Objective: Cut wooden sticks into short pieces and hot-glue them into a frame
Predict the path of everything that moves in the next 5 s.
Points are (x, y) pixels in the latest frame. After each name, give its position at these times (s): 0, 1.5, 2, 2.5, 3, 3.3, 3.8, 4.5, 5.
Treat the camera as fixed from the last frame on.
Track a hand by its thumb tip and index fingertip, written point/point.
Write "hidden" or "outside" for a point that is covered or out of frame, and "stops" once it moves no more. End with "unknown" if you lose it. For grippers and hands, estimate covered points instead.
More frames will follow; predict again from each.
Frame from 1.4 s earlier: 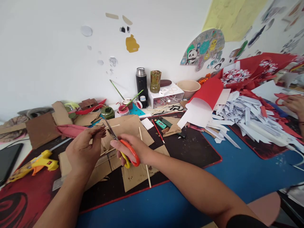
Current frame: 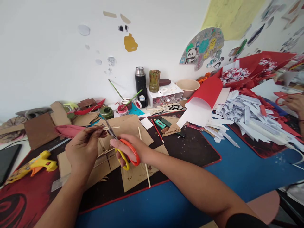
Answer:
left hand: (100, 129)/(102, 127) (102, 130)/(106, 128) (103, 130)/(108, 129) (104, 130)/(109, 128) (101, 129)/(102, 127) (92, 127)/(94, 128) (110, 138)/(111, 131) (103, 131)/(102, 130) (102, 130)/(99, 140)
right hand: (106, 142)/(115, 147) (106, 142)/(119, 147) (107, 142)/(119, 147) (110, 148)/(120, 149) (113, 148)/(119, 150) (112, 145)/(118, 147) (115, 144)/(120, 148) (114, 148)/(122, 150) (117, 147)/(122, 148)

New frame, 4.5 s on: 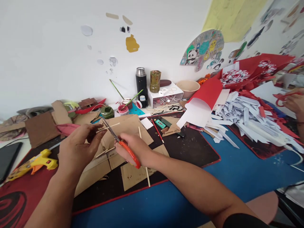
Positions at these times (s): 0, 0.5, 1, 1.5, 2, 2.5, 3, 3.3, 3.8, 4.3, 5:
thin wooden stick: (105, 129) (105, 128) (105, 127) (104, 127) (104, 126) (104, 128) (105, 128) (105, 128) (103, 127) (104, 124) (98, 123)
left hand: (104, 130)/(103, 129) (103, 129)/(100, 139) (104, 129)/(104, 129) (102, 129)/(103, 135) (102, 129)/(101, 137) (102, 131)/(103, 130) (102, 129)/(103, 137) (103, 127)/(102, 136) (101, 128)/(95, 138) (105, 129)/(105, 134) (98, 126)/(102, 131)
right hand: (114, 147)/(123, 149) (117, 146)/(123, 148) (117, 147)/(125, 148) (118, 148)/(124, 148) (120, 147)/(122, 150) (115, 149)/(123, 150) (116, 149)/(124, 150) (116, 150)/(123, 150) (117, 148)/(123, 151) (117, 148)/(122, 149) (107, 150)/(113, 149)

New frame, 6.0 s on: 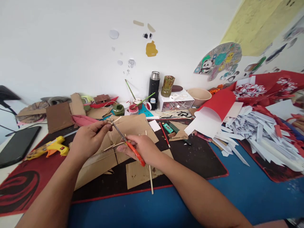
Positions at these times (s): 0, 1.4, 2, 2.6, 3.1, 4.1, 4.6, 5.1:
red and yellow scissors: (126, 141) (116, 152) (110, 168) (111, 170) stops
thin wooden stick: (112, 124) hidden (114, 122) (124, 131) (127, 132) (127, 134) stops
right hand: (115, 151)/(125, 150) (109, 163)/(115, 153) (110, 180)/(115, 168) (127, 132)/(130, 130) (131, 133)/(135, 136) stops

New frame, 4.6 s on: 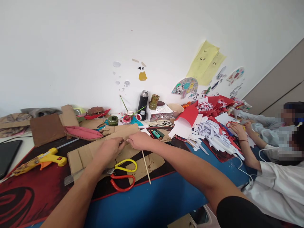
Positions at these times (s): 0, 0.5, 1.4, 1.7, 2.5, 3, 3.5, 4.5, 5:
thin wooden stick: (124, 141) (125, 141) (122, 134) (110, 129) (121, 132) (121, 134) (119, 132) (124, 131) (125, 132)
short wooden stick piece: hidden hidden hidden (120, 131) (125, 133) (125, 134) (135, 124) (125, 133) (126, 133)
left hand: (124, 142)/(122, 147) (125, 142)/(122, 147) (125, 134)/(123, 139) (115, 129)/(114, 131) (124, 135)/(121, 134) (125, 135)/(121, 137) (121, 134)/(119, 138) (128, 131)/(124, 132) (128, 133)/(125, 133)
right hand: (127, 140)/(131, 142) (128, 141)/(131, 143) (125, 136)/(127, 143) (122, 132)/(122, 139) (127, 134)/(124, 140) (126, 134)/(125, 141) (135, 124)/(132, 130) (126, 133)/(123, 140) (126, 134)/(126, 142)

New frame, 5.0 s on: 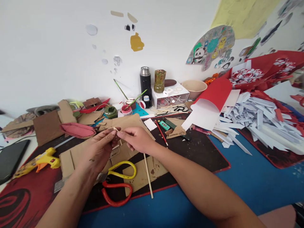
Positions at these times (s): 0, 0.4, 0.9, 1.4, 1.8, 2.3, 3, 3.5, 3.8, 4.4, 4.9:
thin wooden stick: (114, 129) (111, 130) (111, 129) (110, 130) (111, 130) (110, 130) (111, 130) (111, 131) (108, 130) (116, 134) (119, 136)
short wooden stick piece: (117, 130) (115, 130) (114, 130) (115, 131) (114, 132) (114, 131) (115, 131) (114, 132) (111, 130) (119, 133) (122, 134)
left hand: (117, 132)/(117, 129) (115, 132)/(113, 132) (116, 131)/(115, 130) (116, 133)/(116, 134) (116, 133)/(116, 133) (115, 132)/(115, 134) (116, 133)/(115, 133) (116, 132)/(114, 135) (116, 131)/(112, 133) (120, 136)/(118, 137) (122, 138)/(121, 141)
right hand: (115, 133)/(119, 142) (114, 132)/(119, 142) (115, 133)/(119, 140) (114, 134)/(119, 141) (115, 134)/(120, 141) (117, 132)/(120, 138) (117, 133)/(119, 137) (116, 135)/(120, 140) (116, 134)/(118, 137) (120, 133)/(120, 135) (121, 135)/(122, 136)

